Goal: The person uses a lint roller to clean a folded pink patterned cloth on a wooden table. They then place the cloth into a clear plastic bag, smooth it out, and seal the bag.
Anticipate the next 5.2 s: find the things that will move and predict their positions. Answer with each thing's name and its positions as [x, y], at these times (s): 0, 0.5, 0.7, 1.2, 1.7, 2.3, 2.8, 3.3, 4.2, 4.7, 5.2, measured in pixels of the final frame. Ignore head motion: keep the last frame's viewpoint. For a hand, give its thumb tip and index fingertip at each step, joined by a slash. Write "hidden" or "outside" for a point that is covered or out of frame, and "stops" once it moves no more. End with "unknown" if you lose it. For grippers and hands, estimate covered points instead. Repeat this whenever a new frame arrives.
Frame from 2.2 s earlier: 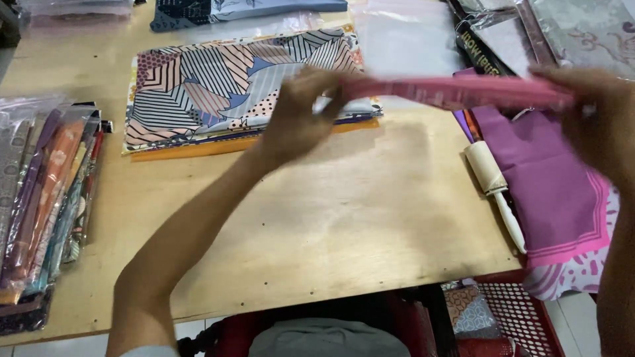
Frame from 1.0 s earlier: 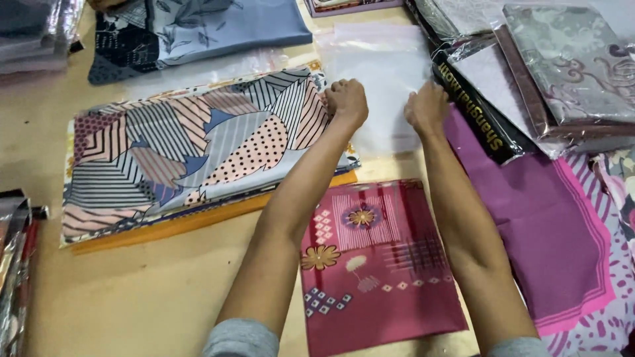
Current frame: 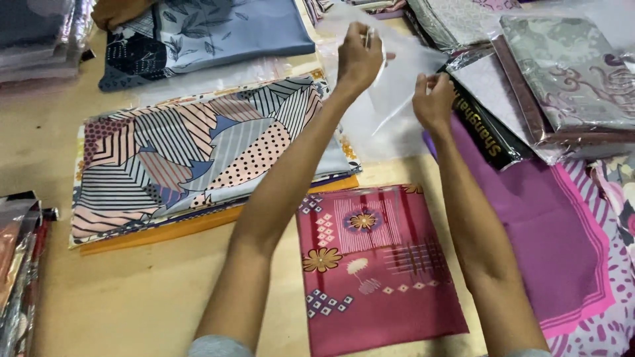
clear plastic zip bag: [382, 74] [293, 146] [234, 248] [235, 279] [217, 339] outside outside outside outside outside outside
left hand: [377, 31]/[377, 36] [240, 182]/[236, 155] [256, 318]/[238, 278] [195, 321]/[184, 289] [174, 334]/[186, 301] outside outside outside outside outside outside
right hand: [423, 73]/[428, 80] [365, 94]/[338, 98] [258, 168]/[268, 196] [208, 201]/[187, 171] outside/[264, 325] outside outside outside outside outside outside

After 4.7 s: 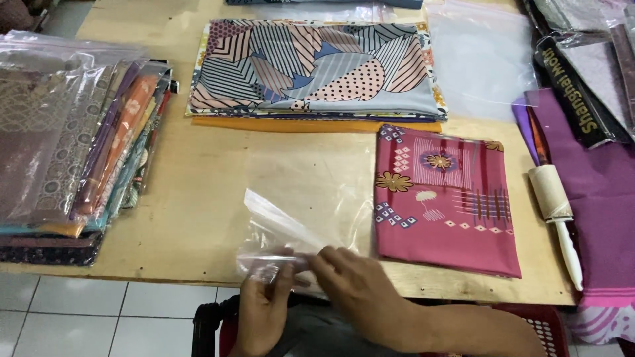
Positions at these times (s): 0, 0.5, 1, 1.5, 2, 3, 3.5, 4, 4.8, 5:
pink patterned cloth: [444, 200] [444, 200] [444, 200] [444, 200] [444, 200] [446, 195] [452, 219] [445, 229] [446, 213] [445, 213]
clear plastic zip bag: [308, 213] [289, 199] [300, 158] [306, 152] stops
left hand: [288, 266]/[291, 253] [277, 245]/[270, 229] [297, 252]/[317, 263] [322, 255]/[323, 234] [369, 258]/[391, 247] [393, 231]/[406, 228] [436, 295]/[426, 295] [455, 168]/[454, 132] [468, 139]/[479, 123] [456, 154]/[449, 127]
right hand: [320, 273]/[311, 264] [301, 239]/[310, 248] [308, 211]/[304, 213] [333, 223]/[332, 213] [411, 268]/[412, 223] [458, 271]/[453, 233] [544, 285]/[523, 236] [523, 230]/[535, 232] [527, 210]/[536, 214] [517, 210]/[524, 214]

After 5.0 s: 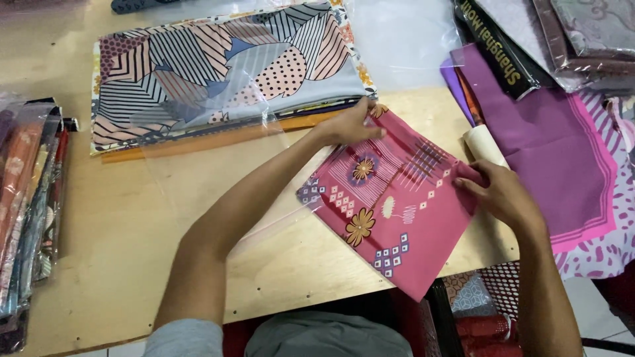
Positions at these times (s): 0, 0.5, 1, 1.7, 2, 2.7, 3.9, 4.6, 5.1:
pink patterned cloth: [391, 196] [405, 177] [405, 186] [400, 185] [399, 185] [387, 210] [386, 215] [389, 227] [390, 233]
left hand: [386, 136]/[377, 107] [374, 121]/[374, 119] [392, 117]/[405, 107] [365, 227]/[349, 198] [355, 220]/[363, 221] [331, 239]/[338, 219] [344, 147]/[343, 134] [333, 221]/[338, 198] [323, 213]/[336, 215]
right hand: [456, 180]/[463, 182] [487, 200]/[479, 199] [463, 236]/[460, 228] [462, 230]/[454, 223] [461, 231]/[455, 224] [370, 182]/[373, 161] [378, 164]/[365, 156] [375, 219]/[376, 219] [339, 271]/[352, 233]

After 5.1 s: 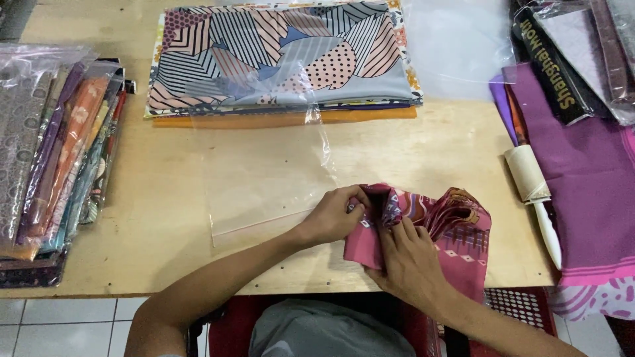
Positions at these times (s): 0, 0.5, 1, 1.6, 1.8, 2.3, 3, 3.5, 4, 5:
pink patterned cloth: [422, 236] [424, 221] [421, 213] [372, 223] [377, 211] [383, 204] [365, 217] [347, 201] [323, 201] [338, 172]
clear plastic zip bag: [264, 155] [267, 149] [269, 149] [271, 157] [268, 157] [276, 157] [268, 155] [277, 155] [263, 149] [301, 123]
left hand: [358, 206]/[370, 210] [287, 228]/[286, 196] [284, 212]/[286, 208] [311, 191]/[318, 173] [309, 198]/[311, 176] [344, 230]/[335, 190] [297, 200]/[305, 162] [319, 223]/[325, 218] [333, 180]/[337, 162] [300, 210]/[290, 178]
right hand: [363, 266]/[381, 230] [404, 240]/[399, 214] [408, 233]/[403, 213] [348, 238]/[343, 224] [351, 230]/[361, 212] [371, 212]/[365, 218] [328, 218]/[320, 209] [338, 204]/[342, 194] [365, 193]/[366, 183] [360, 161]/[356, 146]

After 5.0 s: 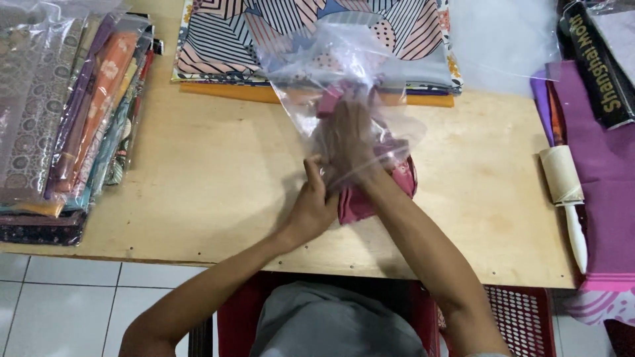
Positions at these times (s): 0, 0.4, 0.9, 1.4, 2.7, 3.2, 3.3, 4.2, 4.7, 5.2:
pink patterned cloth: [369, 159] [385, 156] [349, 182] [341, 191] [347, 175] [337, 181] [334, 181] [342, 210] [334, 177] [332, 184]
clear plastic zip bag: [339, 104] [375, 173] [361, 182] [353, 181] [352, 181] [347, 184] [345, 182] [344, 192] [344, 189] [341, 185]
left hand: [335, 194]/[327, 160] [353, 274]/[359, 244] [348, 282]/[348, 245] [331, 281]/[331, 248] [330, 275]/[321, 241] [324, 278]/[313, 246] [318, 277]/[309, 248] [317, 108]/[305, 103] [294, 101]/[289, 103] [282, 96]/[281, 100]
right hand: [394, 149]/[391, 133] [382, 116]/[385, 88] [319, 168]/[327, 142] [343, 169]/[350, 163] [332, 200]/[321, 177] [285, 210]/[302, 174] [292, 236]/[290, 189] [291, 228]/[294, 188] [294, 147]/[307, 115] [280, 168]/[280, 135]

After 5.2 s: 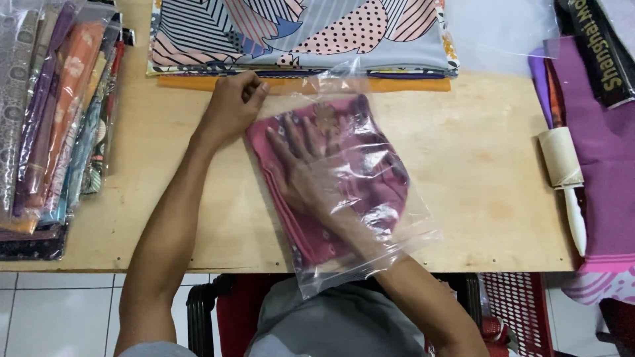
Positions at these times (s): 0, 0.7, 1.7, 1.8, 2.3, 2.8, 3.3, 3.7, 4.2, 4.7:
pink patterned cloth: [325, 178] [316, 173] [320, 171] [321, 172] [322, 172] [325, 172] [327, 173] [326, 173] [326, 171] [335, 169]
left hand: [267, 88]/[266, 92] [260, 94]/[259, 98] [262, 99]/[262, 100] [263, 99]/[261, 99] [261, 98]/[260, 99] [264, 96]/[261, 99] stops
right hand: [269, 164]/[267, 129] [274, 178]/[276, 130] [357, 189]/[394, 168] [358, 189]/[385, 178] [359, 189]/[387, 153] [372, 203]/[406, 175] [374, 216]/[389, 205] [364, 216]/[386, 200] [373, 212]/[399, 201] [368, 216]/[431, 200]

